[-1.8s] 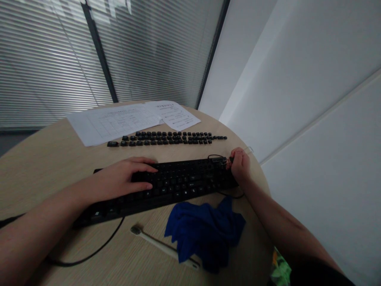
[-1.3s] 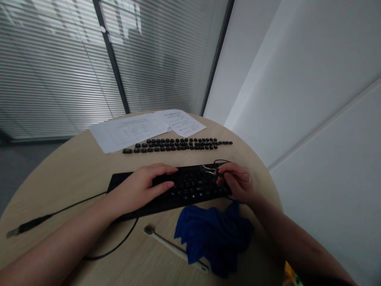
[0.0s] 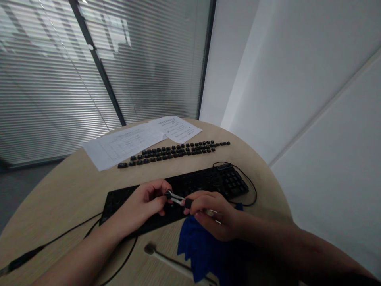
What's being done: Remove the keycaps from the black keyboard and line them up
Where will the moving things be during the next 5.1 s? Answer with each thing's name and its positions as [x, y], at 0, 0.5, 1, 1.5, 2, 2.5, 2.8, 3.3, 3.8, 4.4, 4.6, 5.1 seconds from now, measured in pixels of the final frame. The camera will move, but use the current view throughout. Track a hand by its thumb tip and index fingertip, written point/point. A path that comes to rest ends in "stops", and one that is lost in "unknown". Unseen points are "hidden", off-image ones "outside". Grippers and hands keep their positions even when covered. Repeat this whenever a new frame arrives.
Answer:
keycap puller: [188, 203] [205, 196] [197, 212] [237, 153] hidden hidden hidden hidden [254, 145] [244, 156] [241, 163] [239, 164]
black keycap: [168, 195] [159, 183] [183, 206] [224, 148] [220, 148] [217, 148] stops
left hand: [169, 201]/[171, 198] [163, 185]/[162, 186] [182, 212]/[187, 209] [170, 194]/[174, 184] [165, 196]/[170, 182] [165, 198]/[170, 183] [166, 197]/[170, 182] [165, 196]/[170, 182] [163, 192]/[162, 196] [158, 184]/[157, 188] [158, 181]/[157, 186] [162, 190]/[166, 187]
right hand: [196, 218]/[194, 222] [203, 216]/[194, 209] [190, 211]/[181, 199] [224, 153]/[222, 147] [222, 150]/[219, 149] [220, 151]/[217, 147] [219, 150]/[217, 149] [221, 149]/[219, 147] [262, 128]/[245, 142] [248, 148]/[243, 154] [241, 152]/[237, 160] [235, 157]/[234, 165]

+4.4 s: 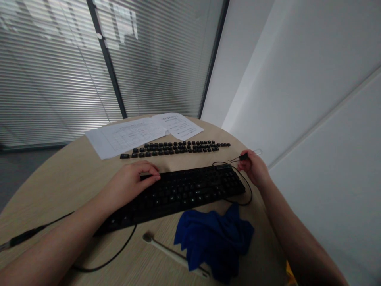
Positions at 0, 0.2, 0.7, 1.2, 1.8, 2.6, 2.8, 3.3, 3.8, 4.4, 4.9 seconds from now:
keycap puller: [243, 157] [239, 163] [238, 164] [237, 164] [236, 163] [236, 165] [236, 166] [237, 166] [239, 166] stops
left hand: [160, 176]/[158, 180] [160, 173]/[158, 179] [163, 182]/[166, 180] [165, 190]/[170, 186] stops
right hand: [248, 150]/[242, 155] [241, 153]/[236, 161] [234, 157]/[232, 165] [233, 158]/[232, 165] [231, 157]/[231, 163] [230, 161]/[231, 167] [229, 162]/[231, 168] [229, 162]/[231, 170] [232, 162]/[232, 169] [234, 160]/[234, 167] [236, 159]/[235, 167]

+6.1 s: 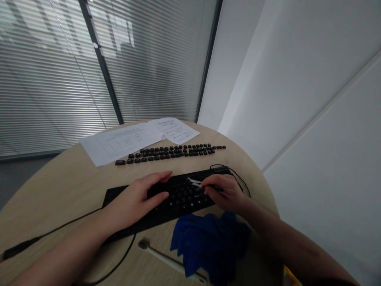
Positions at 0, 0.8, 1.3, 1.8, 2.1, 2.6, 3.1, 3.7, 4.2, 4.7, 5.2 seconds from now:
keycap puller: [210, 187] [189, 199] [187, 200] [189, 204] [202, 195] [194, 212] [233, 150] hidden hidden hidden hidden
black keycap: [189, 180] [167, 194] [166, 193] [164, 183] [167, 187] [177, 208] [225, 146] [218, 149] stops
left hand: [166, 192]/[172, 173] [168, 199]/[168, 197] [169, 198]/[169, 195] [167, 185]/[165, 185] [168, 189]/[168, 186] [176, 213]/[179, 213] [165, 194]/[167, 177] [167, 205]/[172, 182] [163, 205]/[170, 182] [157, 194]/[162, 175] [155, 193]/[161, 174]
right hand: [206, 188]/[202, 188] [187, 208]/[184, 207] [188, 206]/[184, 209] [191, 213]/[182, 212] [198, 205]/[186, 198] [180, 211]/[174, 203] [223, 150]/[223, 147] [219, 153]/[217, 150] stops

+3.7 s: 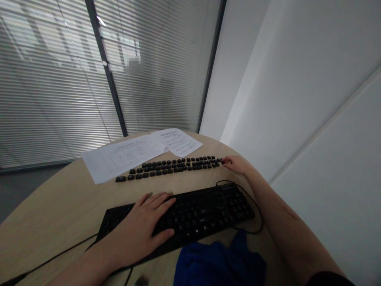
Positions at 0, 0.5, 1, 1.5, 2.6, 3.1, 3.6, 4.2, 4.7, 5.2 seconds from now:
keycap puller: hidden hidden hidden hidden [256, 171] [255, 178] [254, 183] [252, 181] [251, 183] [252, 185]
left hand: [171, 229]/[176, 201] [167, 230]/[174, 201] [159, 217]/[165, 193] [158, 216]/[165, 192] [166, 221]/[171, 202] stops
right hand: [224, 165]/[222, 163] [223, 165]/[220, 163] [223, 165]/[220, 162] [223, 166]/[220, 162] [261, 166]/[253, 168] unknown

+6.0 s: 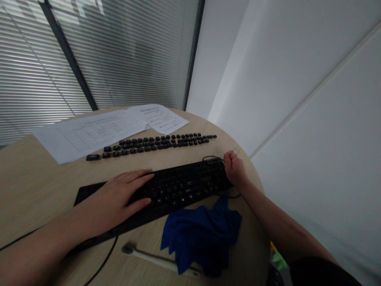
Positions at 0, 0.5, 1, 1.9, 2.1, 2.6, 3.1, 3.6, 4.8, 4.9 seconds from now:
keycap puller: [231, 158] [232, 159] hidden hidden [230, 153] [178, 191] [182, 194] [180, 211] hidden hidden
black keycap: hidden hidden hidden hidden [215, 150] [149, 188] [150, 190] [158, 199] [212, 141] [211, 141]
left hand: [150, 198]/[156, 176] [150, 198]/[156, 176] [150, 198]/[156, 176] [151, 196]/[155, 175] [150, 189]/[155, 171] [145, 193]/[151, 186] [147, 194]/[146, 193] [154, 201]/[157, 197] [142, 187]/[150, 177] [142, 187]/[150, 177]

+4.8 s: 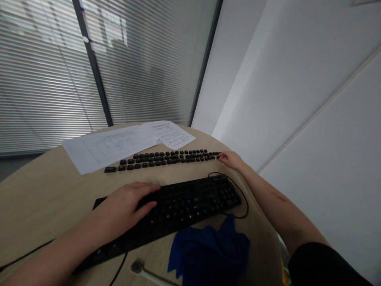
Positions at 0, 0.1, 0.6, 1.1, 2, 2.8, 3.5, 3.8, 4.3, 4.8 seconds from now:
keycap puller: hidden hidden hidden [249, 175] [245, 176] [243, 176] [240, 177] [238, 177] [245, 179] [251, 180]
left hand: [155, 200]/[161, 190] [155, 200]/[162, 191] [156, 202]/[162, 195] [159, 205]/[163, 195] [161, 207]/[164, 196] stops
right hand: [220, 159]/[218, 157] [219, 159]/[218, 156] [220, 157]/[218, 154] [251, 160]/[242, 170] [242, 169]/[240, 177] [242, 169]/[240, 179] [233, 175]/[235, 181] [231, 177]/[234, 182] [240, 177]/[239, 180] [248, 176]/[248, 179]

